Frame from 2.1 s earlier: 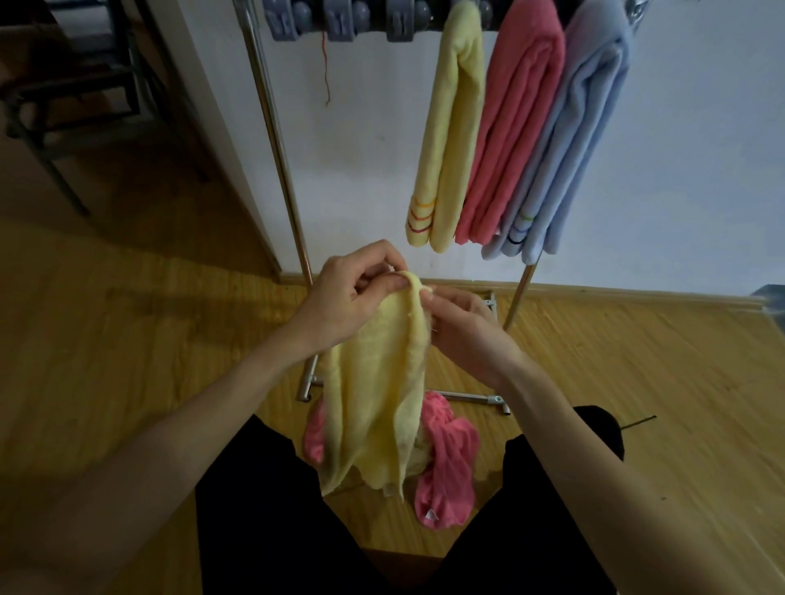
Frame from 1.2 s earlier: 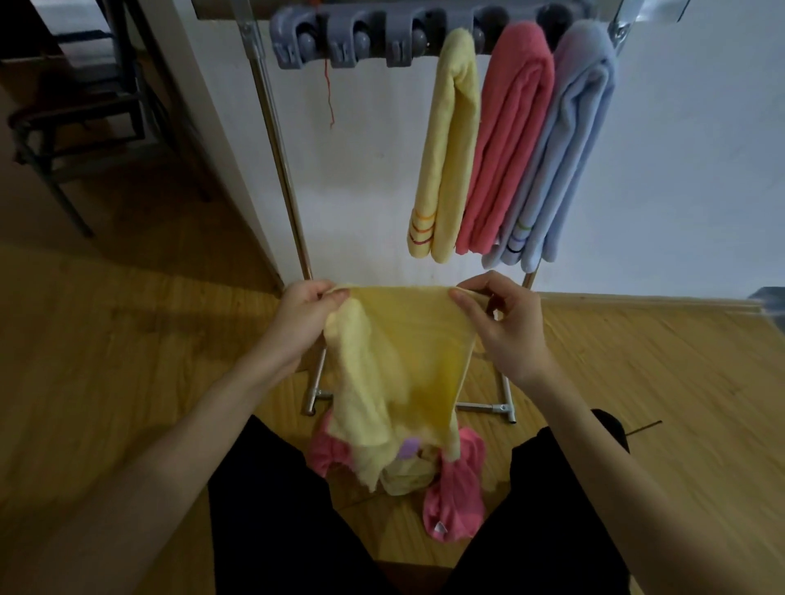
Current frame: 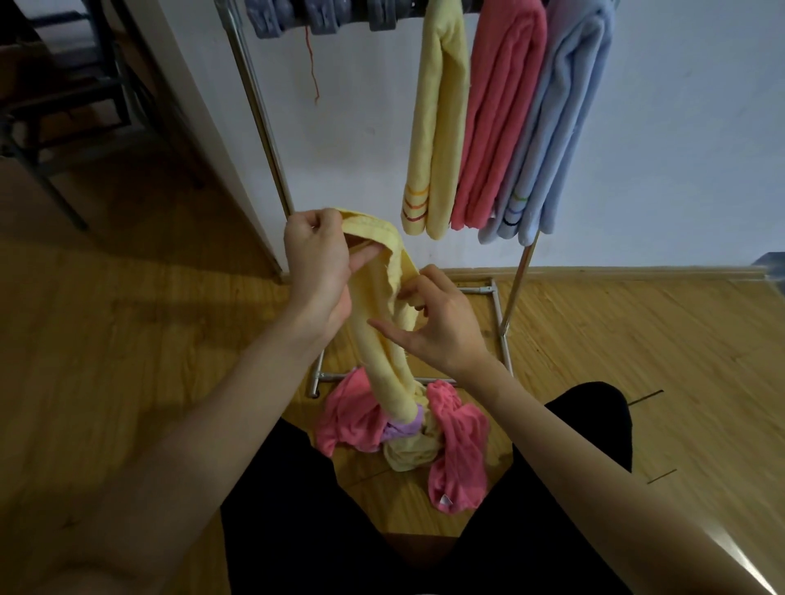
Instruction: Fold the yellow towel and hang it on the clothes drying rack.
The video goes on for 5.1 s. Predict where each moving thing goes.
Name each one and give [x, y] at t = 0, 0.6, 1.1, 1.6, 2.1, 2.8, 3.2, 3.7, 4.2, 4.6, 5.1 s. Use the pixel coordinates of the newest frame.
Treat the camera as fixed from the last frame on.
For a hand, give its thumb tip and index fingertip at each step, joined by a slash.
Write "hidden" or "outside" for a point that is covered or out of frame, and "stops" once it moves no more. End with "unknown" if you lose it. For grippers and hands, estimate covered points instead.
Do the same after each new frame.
plain yellow towel: [383, 313] [393, 348] [390, 354] [403, 356] [406, 360] [405, 344] [409, 339] [422, 326] [419, 326] [408, 308] [411, 311]
left hand: [333, 213]/[349, 218] [323, 254]/[326, 252] [334, 287]/[337, 289] [354, 294]/[436, 272] [354, 324]/[407, 319] [410, 250]/[407, 251] [432, 225]/[418, 226] [434, 206]/[418, 215] [426, 215]/[416, 206] [381, 280]/[343, 209] [396, 355]/[392, 351]
right hand: [373, 317]/[403, 297] [451, 272]/[451, 266] [450, 284]/[455, 280] [458, 238]/[456, 244] [431, 239]/[434, 247] [440, 218]/[439, 220] [450, 214]/[438, 216] [442, 252]/[441, 207] [452, 203]/[442, 196] [423, 192]/[413, 192] [484, 182]/[468, 192]

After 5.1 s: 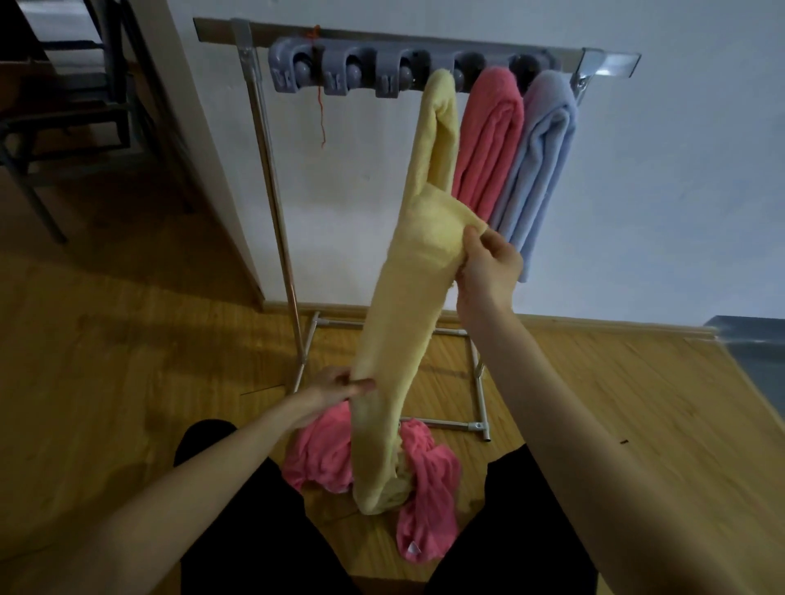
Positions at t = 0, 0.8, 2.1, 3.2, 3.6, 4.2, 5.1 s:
plain yellow towel: [395, 343] [358, 378] [399, 311] [432, 39] [441, 105] [444, 161] [454, 170]
left hand: [376, 386]/[373, 383] [401, 335]/[397, 352] [362, 303]/[387, 296] [386, 78]/[400, 52] [396, 120]/[416, 91] [390, 200]/[401, 181] [451, 191]/[413, 171]
right hand: [468, 233]/[454, 239] [408, 394]/[404, 366] [452, 320]/[426, 318] [454, 85]/[454, 64] [466, 111]/[467, 83] [467, 130]/[460, 101] [478, 158]/[472, 133]

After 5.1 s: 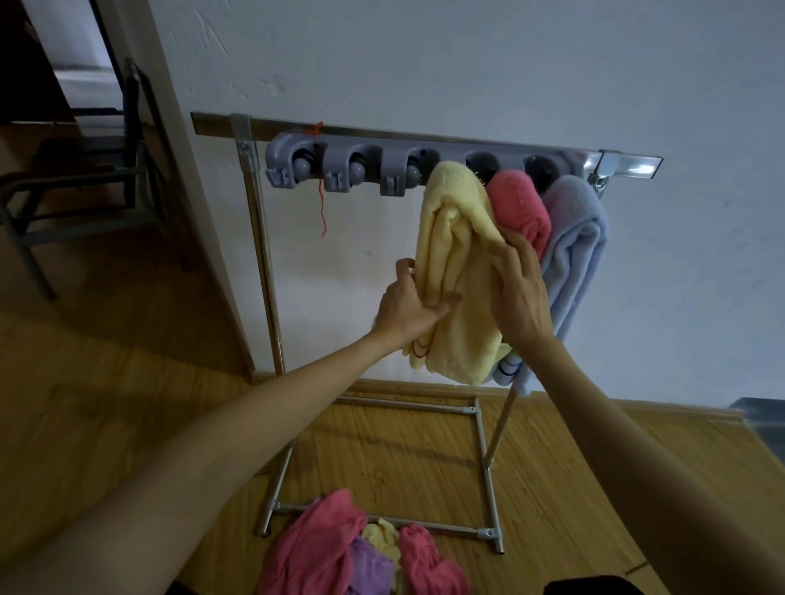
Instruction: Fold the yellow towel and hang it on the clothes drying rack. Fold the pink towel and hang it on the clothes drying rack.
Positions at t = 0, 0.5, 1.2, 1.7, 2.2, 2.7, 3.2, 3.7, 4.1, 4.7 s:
plain yellow towel: [464, 264] [456, 263] [406, 258] [433, 273] [432, 312] stops
pink towel: [313, 546] [313, 546] [313, 546] [313, 546] [313, 546] [313, 546] [315, 536] [314, 525] [342, 546] [401, 536]
left hand: [463, 296]/[419, 268] [438, 276]/[422, 270] [375, 249]/[370, 249] [423, 296]/[408, 285] [355, 461]/[354, 436] outside/[315, 589] [344, 543]/[338, 536] [339, 526]/[334, 537] [323, 515]/[321, 529] [350, 461]/[360, 451]
right hand: [495, 265]/[488, 239] [463, 291]/[486, 285] [421, 299]/[427, 294] [456, 313]/[458, 301] [434, 457]/[436, 436] outside/[396, 588] [368, 583]/[370, 551] [363, 551]/[360, 523] [385, 535]/[383, 532] [420, 457]/[417, 469]

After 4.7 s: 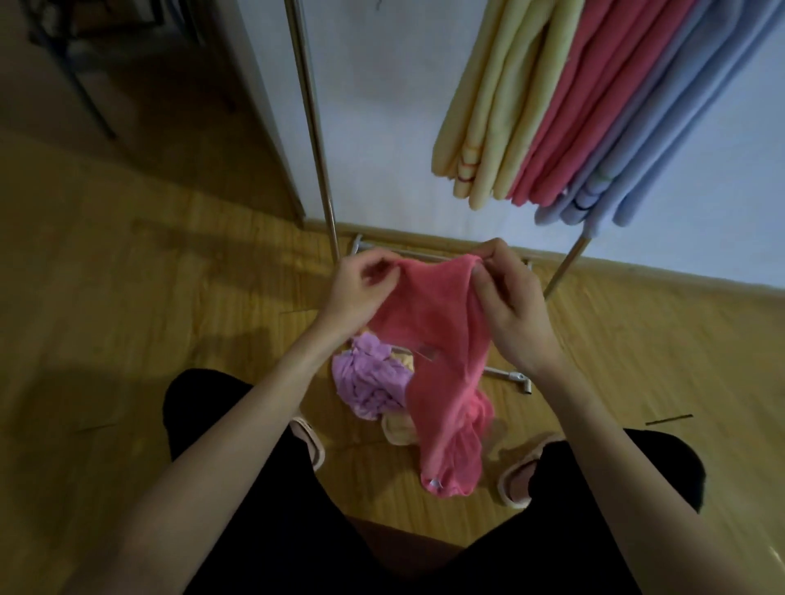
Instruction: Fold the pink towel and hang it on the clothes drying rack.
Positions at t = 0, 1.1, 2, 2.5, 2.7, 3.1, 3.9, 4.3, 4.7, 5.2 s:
pink towel: [442, 337] [447, 333] [371, 357] [380, 353] [377, 342] [383, 325] [381, 322] [395, 318] [412, 337] [412, 322]
left hand: [395, 273]/[405, 263] [404, 286]/[411, 285] [435, 222]/[423, 234] [333, 257]/[322, 279] [322, 220]/[342, 225] [327, 204]/[346, 195] [344, 181]/[363, 171] [332, 192]/[353, 188] [346, 201]/[349, 209] [348, 169]/[379, 169]
right hand: [472, 262]/[466, 275] [500, 238]/[490, 255] [457, 225]/[450, 239] [479, 232]/[473, 244] [483, 271]/[480, 255] [461, 308]/[443, 305] [372, 345]/[396, 337] [477, 288]/[477, 288] [497, 250]/[511, 255] [517, 184]/[529, 164]

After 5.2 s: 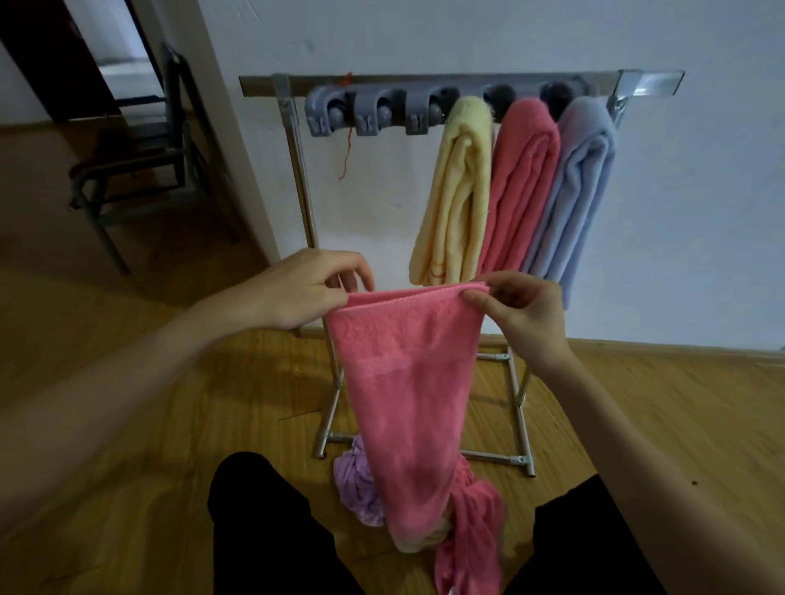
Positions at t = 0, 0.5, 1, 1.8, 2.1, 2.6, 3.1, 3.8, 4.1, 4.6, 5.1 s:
pink towel: [408, 399] [404, 397] [410, 405] [411, 393] [407, 389] [408, 380] [392, 372] [398, 394] [372, 388] [407, 391] [420, 356]
left hand: [357, 295]/[377, 293] [368, 350]/[407, 340] [388, 349]/[391, 348] [427, 294]/[415, 289] [424, 272]/[406, 277] [411, 278]/[400, 267] [382, 390]/[373, 347] [389, 384]/[390, 384] [411, 350]/[392, 362] [429, 339]/[410, 349] [379, 342]/[398, 319]
right hand: [466, 294]/[470, 282] [438, 284]/[443, 285] [424, 289]/[430, 286] [448, 286]/[438, 282] [434, 310]/[435, 270] [434, 276]/[433, 253] [410, 273]/[409, 262] [496, 353]/[499, 356] [440, 432]/[445, 426] [431, 362]/[417, 362] [477, 339]/[476, 319]

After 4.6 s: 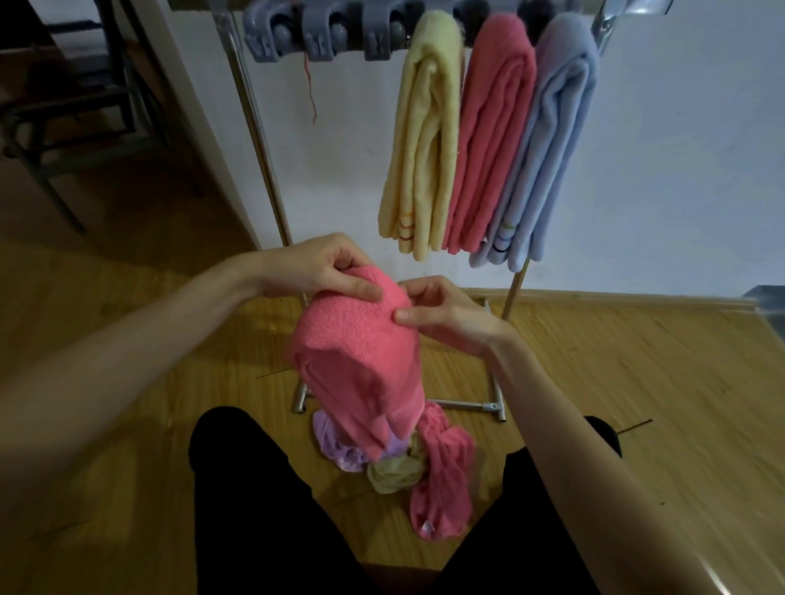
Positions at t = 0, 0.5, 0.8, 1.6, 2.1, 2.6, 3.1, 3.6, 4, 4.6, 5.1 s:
pink towel: [362, 350] [379, 313] [368, 311] [344, 178] [347, 59] [361, 86] [369, 145] [378, 144] [370, 189] [388, 248] hidden
left hand: [384, 294]/[365, 305] [333, 299]/[355, 273] [325, 278]/[335, 289] [307, 173]/[319, 143] [298, 42]/outside [329, 45]/outside [342, 96]/[364, 62] [372, 227]/[348, 197] [338, 241]/[326, 238] [365, 300]/[366, 278] [395, 429]/[403, 421]
right hand: [385, 319]/[376, 319] [438, 293]/[438, 272] [448, 300]/[408, 301] [398, 215]/[376, 175] [367, 98]/[376, 31] [372, 108]/[393, 37] [386, 146]/[389, 108] [385, 179]/[409, 148] [385, 229]/[391, 227] [400, 284]/[406, 274] [454, 456]/[455, 443]

